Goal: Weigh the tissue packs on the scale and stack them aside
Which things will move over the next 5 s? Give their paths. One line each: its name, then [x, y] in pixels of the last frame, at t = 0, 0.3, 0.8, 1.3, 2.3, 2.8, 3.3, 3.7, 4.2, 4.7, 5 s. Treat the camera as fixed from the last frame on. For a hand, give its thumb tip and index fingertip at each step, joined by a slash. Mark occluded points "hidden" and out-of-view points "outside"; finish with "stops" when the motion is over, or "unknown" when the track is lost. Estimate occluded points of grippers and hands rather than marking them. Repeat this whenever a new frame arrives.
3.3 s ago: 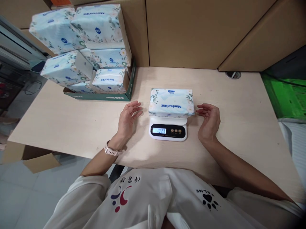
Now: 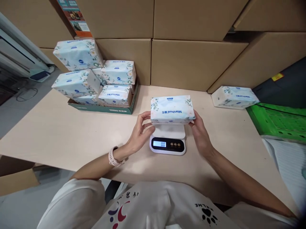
floral tissue pack: [172, 109] [171, 115] [171, 115] [171, 115] [171, 115] [171, 115] [171, 115] [171, 115] [190, 110] [242, 115] [242, 113]
left hand: [154, 127]/[151, 114] [154, 131]/[153, 118] [138, 118]/[141, 118] [140, 119]/[142, 119] [139, 119]/[143, 120] [139, 119]/[143, 120] [139, 120]/[143, 120] [139, 119]/[144, 118] [179, 119]/[178, 105] [248, 119]/[230, 115] [236, 115]/[223, 99]
right hand: [190, 125]/[189, 109] [188, 133]/[187, 115] [200, 126]/[193, 119] [201, 124]/[191, 123] [204, 123]/[190, 123] [204, 123]/[190, 124] [201, 125]/[190, 124] [202, 124]/[191, 121] [212, 123]/[206, 111] [262, 119]/[258, 116] [265, 123]/[274, 117]

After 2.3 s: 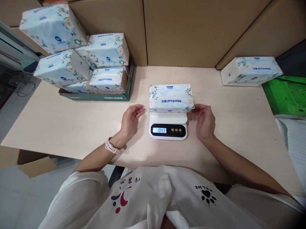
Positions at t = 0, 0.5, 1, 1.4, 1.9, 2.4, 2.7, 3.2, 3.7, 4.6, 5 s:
floral tissue pack: [171, 98] [171, 98] [171, 98] [171, 98] [193, 91] [256, 92] stops
floral tissue pack: [62, 68] [62, 68] [62, 68] [62, 68] [62, 68] [62, 68] [62, 68] [62, 68] [97, 79] [172, 103] [172, 102]
left hand: [135, 106]/[140, 106] [136, 106]/[140, 107] [136, 106]/[140, 107] [135, 105]/[142, 105] [179, 102]/[178, 86] [264, 97]/[241, 94] [250, 92]/[235, 74] [53, 56]/[47, 56] unknown
right hand: [209, 105]/[193, 107] [209, 105]/[193, 107] [205, 107]/[193, 107] [206, 107]/[194, 104] [219, 104]/[212, 90] [282, 95]/[276, 92] [285, 99]/[299, 91] [195, 80]/[190, 75] unknown

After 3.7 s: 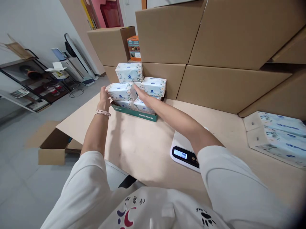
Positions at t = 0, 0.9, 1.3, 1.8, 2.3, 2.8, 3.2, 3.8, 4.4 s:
floral tissue pack: [147, 102] [200, 132] [198, 132] [198, 131] [198, 131] [198, 131] [198, 131] [198, 131] [200, 130]

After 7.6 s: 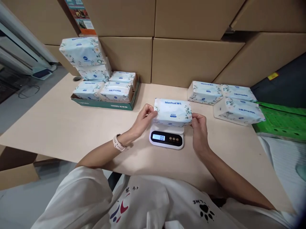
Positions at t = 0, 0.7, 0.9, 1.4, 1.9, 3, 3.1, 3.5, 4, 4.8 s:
floral tissue pack: [173, 113] [171, 112] [171, 112] [171, 112] [171, 112] [171, 112] [171, 112] [171, 112] [210, 102] [209, 102]
left hand: [157, 111]/[153, 114] [147, 105]/[146, 107] [146, 104]/[145, 106] [147, 105]/[146, 107] [146, 105]/[145, 107] [146, 106]/[146, 108] [147, 106]/[147, 108] [150, 108]/[150, 109] [191, 95]/[188, 96] [130, 83]/[130, 80]
right hand: [193, 117]/[190, 115] [208, 119]/[199, 119] [209, 118]/[200, 119] [208, 119]/[197, 119] [208, 119]/[197, 119] [209, 119]/[196, 120] [208, 119]/[196, 120] [197, 121]/[188, 118] [216, 111]/[222, 106] [207, 111]/[204, 108]

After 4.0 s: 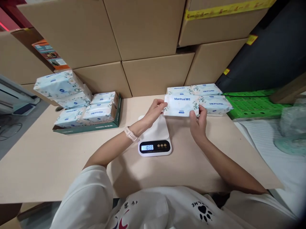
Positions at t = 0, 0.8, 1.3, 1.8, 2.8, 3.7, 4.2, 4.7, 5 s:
floral tissue pack: [58, 85] [58, 85] [58, 85] [67, 78] [152, 119] stops
left hand: [165, 103]/[163, 104] [108, 105]/[108, 103] unknown
right hand: [190, 112]/[195, 106] [182, 113]/[180, 111] unknown

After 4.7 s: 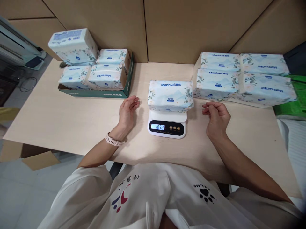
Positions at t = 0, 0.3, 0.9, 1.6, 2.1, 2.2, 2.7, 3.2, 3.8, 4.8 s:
floral tissue pack: [171, 95] [171, 95] [171, 95] [171, 95] [169, 96] [169, 94] [250, 36] [236, 47] stops
floral tissue pack: [107, 76] [107, 76] [107, 76] [107, 76] [107, 76] [107, 76] [107, 76] [107, 76] [107, 80] [165, 77]
left hand: [133, 99]/[134, 98] [134, 98]/[134, 98] [134, 99]/[135, 98] [133, 99]/[135, 98] [145, 101]/[149, 97] unknown
right hand: [209, 105]/[207, 105] [209, 105]/[207, 105] [208, 106]/[206, 105] [204, 106]/[204, 105] [194, 108]/[188, 100] [189, 107]/[185, 97] [264, 44]/[268, 38] [274, 33]/[281, 23] [109, 68]/[108, 69] [197, 60]/[189, 57]

